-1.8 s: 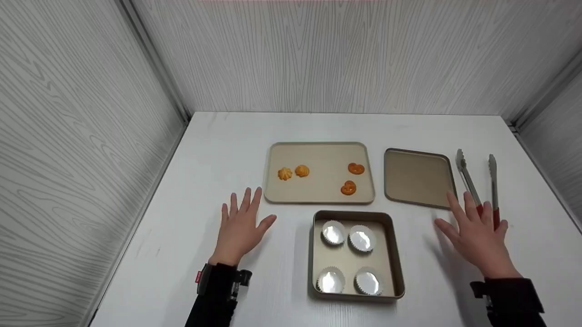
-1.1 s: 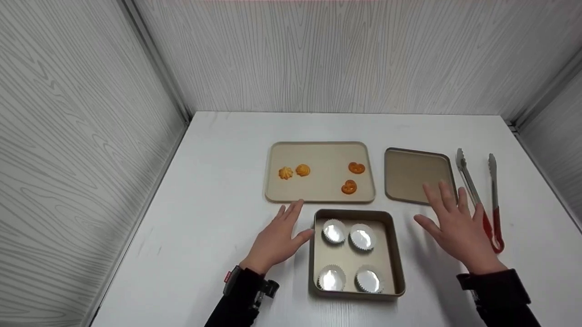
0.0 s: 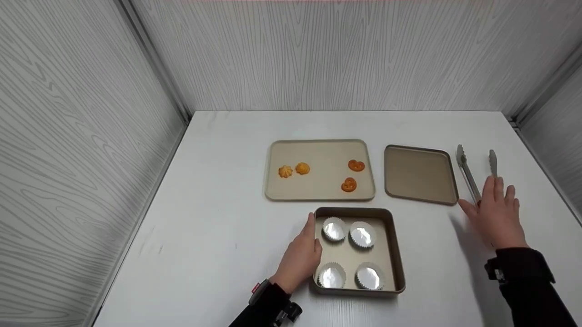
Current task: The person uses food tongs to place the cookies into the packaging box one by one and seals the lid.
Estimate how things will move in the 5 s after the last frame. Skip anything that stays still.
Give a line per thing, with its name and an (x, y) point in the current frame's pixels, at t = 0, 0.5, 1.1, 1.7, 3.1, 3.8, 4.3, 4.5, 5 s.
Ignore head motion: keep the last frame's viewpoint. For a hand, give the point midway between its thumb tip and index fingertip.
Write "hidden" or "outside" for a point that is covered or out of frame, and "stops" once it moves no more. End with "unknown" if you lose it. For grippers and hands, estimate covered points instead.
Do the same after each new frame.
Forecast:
metal tongs with red handles: (482, 186) (485, 193) (483, 190) (483, 189) (408, 168) (386, 194) stops
right hand: (471, 184) (477, 199) (481, 196) (484, 200) (429, 183) (410, 209) (411, 212) (413, 209) (414, 207)

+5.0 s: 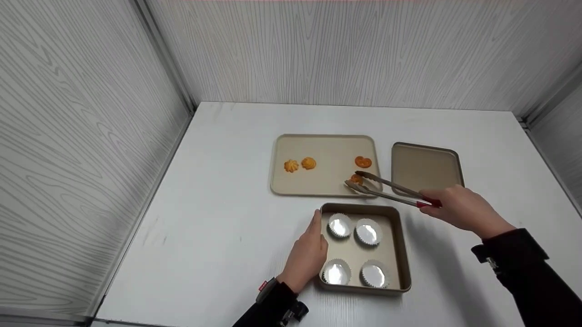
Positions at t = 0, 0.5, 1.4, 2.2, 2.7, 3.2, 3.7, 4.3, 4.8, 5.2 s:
metal tongs with red handles: (396, 193) (396, 191) (402, 190) (415, 195) (396, 194) (380, 187) (374, 183) (378, 185) (383, 185) (384, 193)
pretzel-shaped cookie: (356, 180) (357, 178) (357, 172) (344, 168) (344, 168) (344, 168) (345, 167) (350, 169) (347, 175) (347, 175)
right hand: (422, 205) (419, 204) (424, 202) (442, 210) (420, 210) (402, 204) (394, 199) (399, 201) (405, 203) (407, 209)

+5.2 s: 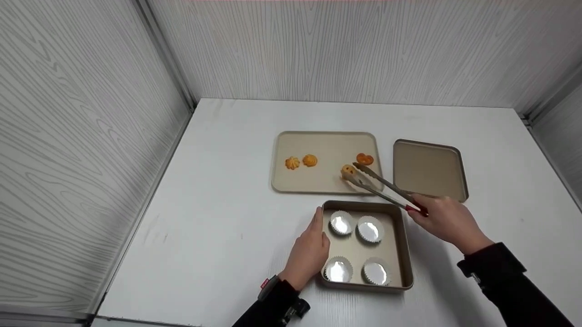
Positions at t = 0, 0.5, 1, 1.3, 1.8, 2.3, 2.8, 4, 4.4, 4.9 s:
metal tongs with red handles: (386, 190) (380, 189) (381, 187) (384, 187) (400, 196) (412, 226) (413, 238) (419, 235) (427, 215) (419, 193)
pretzel-shaped cookie: (348, 172) (345, 174) (352, 173) (354, 173) (362, 175) (370, 208) (370, 224) stops
right hand: (409, 207) (404, 204) (407, 204) (410, 204) (429, 214) (451, 244) (451, 256) (454, 247) (460, 230) (444, 210)

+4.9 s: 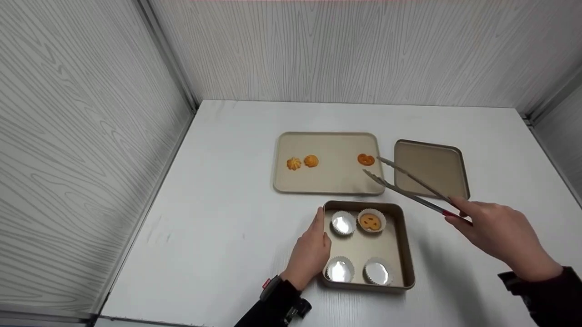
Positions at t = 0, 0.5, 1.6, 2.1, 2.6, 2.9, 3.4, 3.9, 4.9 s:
metal tongs with red handles: (420, 193) (404, 181) (396, 176) stops
right hand: (445, 210) (430, 201) (415, 191) (414, 192) (413, 192) (416, 193) (415, 196) (415, 200) (415, 195)

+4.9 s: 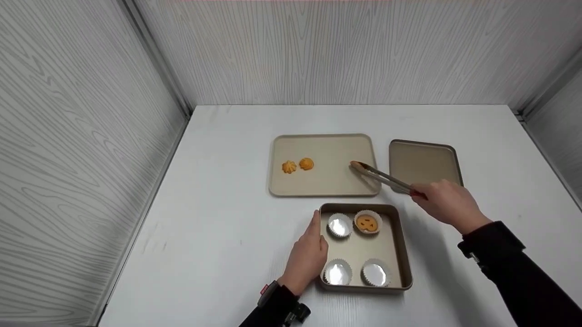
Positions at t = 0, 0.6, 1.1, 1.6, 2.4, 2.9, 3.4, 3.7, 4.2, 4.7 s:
metal tongs with red handles: (389, 179) (388, 180) (390, 179) (401, 182) (405, 216) (389, 234) stops
pretzel-shaped cookie: (357, 166) (357, 166) (357, 163) (362, 161) (355, 196) (345, 222) stops
right hand: (410, 195) (412, 195) (419, 196) (432, 200) (438, 230) (424, 244) (418, 242) stops

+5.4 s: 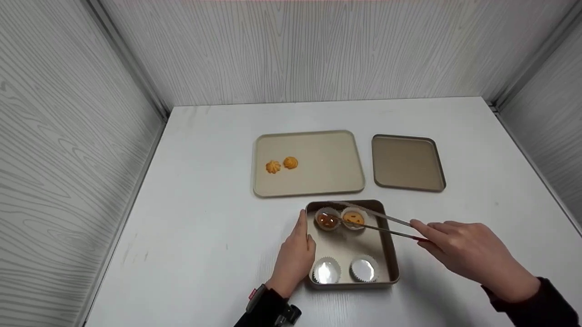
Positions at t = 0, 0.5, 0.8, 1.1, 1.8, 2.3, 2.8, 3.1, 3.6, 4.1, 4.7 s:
metal tongs with red handles: (380, 222) (381, 207) (376, 199) (368, 190) (348, 181) (338, 177) (329, 175) (325, 174) stops
right hand: (410, 229) (409, 215) (405, 208) (396, 200) (374, 190) (361, 186) (350, 184) (347, 182) stops

